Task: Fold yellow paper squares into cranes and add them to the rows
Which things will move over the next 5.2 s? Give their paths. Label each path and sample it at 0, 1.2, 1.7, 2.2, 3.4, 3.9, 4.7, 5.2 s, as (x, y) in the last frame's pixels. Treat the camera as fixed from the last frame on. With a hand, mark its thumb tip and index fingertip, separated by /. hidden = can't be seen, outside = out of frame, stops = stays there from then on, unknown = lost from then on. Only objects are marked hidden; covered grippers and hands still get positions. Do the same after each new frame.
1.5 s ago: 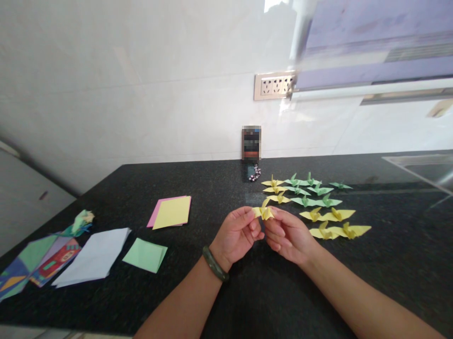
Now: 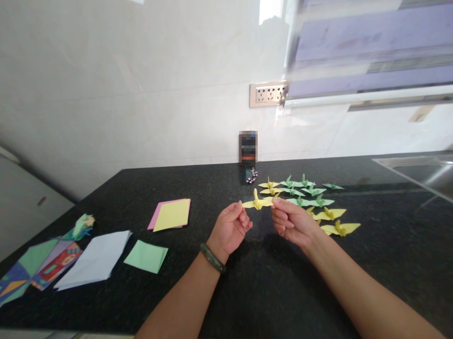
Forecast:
yellow paper crane: (258, 202) (284, 207) (282, 209) (284, 206) (281, 208) (283, 208) (286, 209) (282, 209)
left hand: (243, 202)/(241, 213) (272, 208)/(270, 210) (272, 205)/(267, 206) (272, 207)/(270, 211) (269, 210)/(268, 212) (271, 208)/(267, 210) (276, 197)/(272, 209) (273, 208)/(273, 215)
right hand: (271, 200)/(277, 208) (295, 200)/(297, 200) (294, 202)/(296, 202) (306, 189)/(309, 192) (294, 202)/(293, 205) (305, 195)/(302, 199) (289, 202)/(292, 204) (293, 204)/(288, 206)

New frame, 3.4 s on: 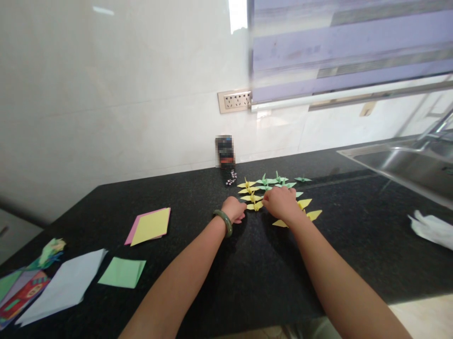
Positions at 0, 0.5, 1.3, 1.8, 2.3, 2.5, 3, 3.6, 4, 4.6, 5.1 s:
yellow paper crane: (255, 206) (257, 205) (258, 207) (256, 207) (256, 209) (256, 209) (255, 208) (255, 209) (256, 210) (243, 206) (243, 206)
left hand: (247, 209)/(246, 211) (248, 207)/(245, 209) (251, 196)/(249, 208) (250, 207)/(251, 213) stops
right hand: (267, 198)/(267, 201) (276, 191)/(274, 195) (263, 199)/(266, 201) (267, 200)/(263, 203) (264, 199)/(266, 201) (265, 199)/(267, 201) (266, 200)/(268, 201) (267, 201)/(270, 201) (266, 200)/(270, 200) (275, 179)/(277, 183) (239, 205)/(243, 206)

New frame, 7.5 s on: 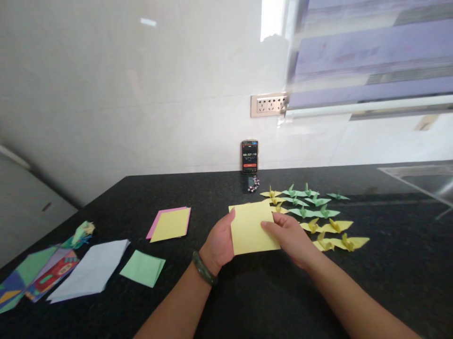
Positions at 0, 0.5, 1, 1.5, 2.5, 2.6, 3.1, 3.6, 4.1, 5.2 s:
yellow paper square: (253, 227) (249, 226) (251, 218) (251, 219) (253, 224) (253, 224) (253, 224) (253, 224) (253, 224) (254, 235)
left hand: (238, 208)/(257, 208) (238, 214)/(251, 212) (238, 211)/(253, 209) (252, 222)/(253, 214) (249, 219)/(247, 221) (249, 219)/(247, 222) (249, 219)/(247, 222) (249, 219)/(248, 222) (250, 219)/(248, 221) (257, 229)/(256, 226)
right hand: (261, 224)/(255, 225) (266, 246)/(252, 214) (263, 222)/(259, 221) (262, 220)/(266, 218) (262, 217)/(267, 229) (262, 216)/(267, 228) (262, 216)/(267, 229) (263, 217)/(268, 229) (263, 216)/(267, 229) (263, 223)/(275, 235)

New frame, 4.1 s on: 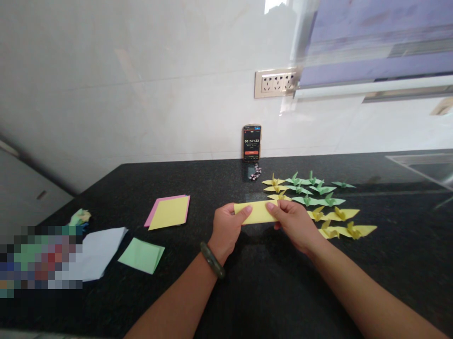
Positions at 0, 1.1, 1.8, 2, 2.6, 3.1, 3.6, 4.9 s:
yellow paper square: (257, 212) (258, 222) (258, 219) (258, 220) (259, 215) (257, 227) (253, 224) (254, 212)
left hand: (252, 206)/(250, 209) (260, 217)/(259, 214) (258, 212)/(257, 215) (258, 213)/(256, 217) (259, 214)/(254, 221) (256, 219)/(260, 219) (245, 215)/(248, 220) (243, 204)/(242, 209)
right hand: (266, 204)/(270, 217) (266, 210)/(278, 222) (253, 221)/(251, 220) (254, 220)/(254, 221) (267, 207)/(266, 213) (261, 219)/(259, 227) (261, 219)/(260, 226) (270, 206)/(269, 201)

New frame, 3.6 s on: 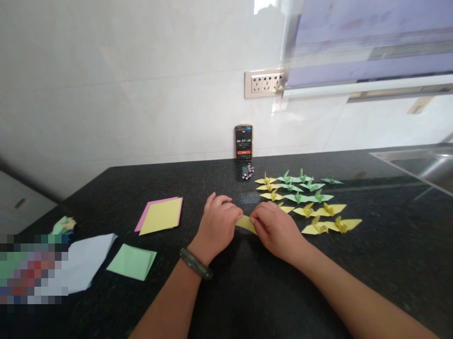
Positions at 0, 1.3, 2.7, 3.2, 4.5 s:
yellow paper square: (246, 223) (246, 212) (245, 230) (250, 226) (255, 226)
left hand: (238, 215)/(241, 219) (235, 205)/(234, 209) (250, 212)/(247, 218) (245, 208)/(245, 222) (253, 216)/(251, 226)
right hand: (254, 219)/(253, 225) (261, 205)/(261, 200) (251, 217)/(258, 225) (253, 214)/(261, 223) (255, 209)/(261, 217)

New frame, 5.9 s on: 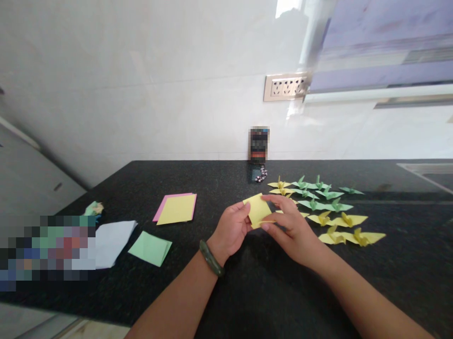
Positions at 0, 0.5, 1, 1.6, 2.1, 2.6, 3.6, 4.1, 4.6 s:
yellow paper square: (258, 211) (269, 213) (268, 215) (270, 217) (271, 217) (271, 218) (271, 218) (269, 224) (272, 228)
left hand: (254, 203)/(262, 202) (266, 213)/(274, 215) (263, 212)/(262, 220) (268, 216)/(264, 226) (267, 216)/(263, 228) (267, 216)/(263, 229) (265, 215)/(261, 229) (264, 213)/(262, 222) (267, 225)/(264, 234)
right hand: (265, 224)/(260, 226) (269, 211)/(270, 217) (270, 212)/(271, 218) (271, 211)/(274, 219) (272, 211)/(274, 218) (272, 210)/(274, 218) (275, 206)/(273, 215) (271, 212)/(270, 220) (270, 215)/(270, 222)

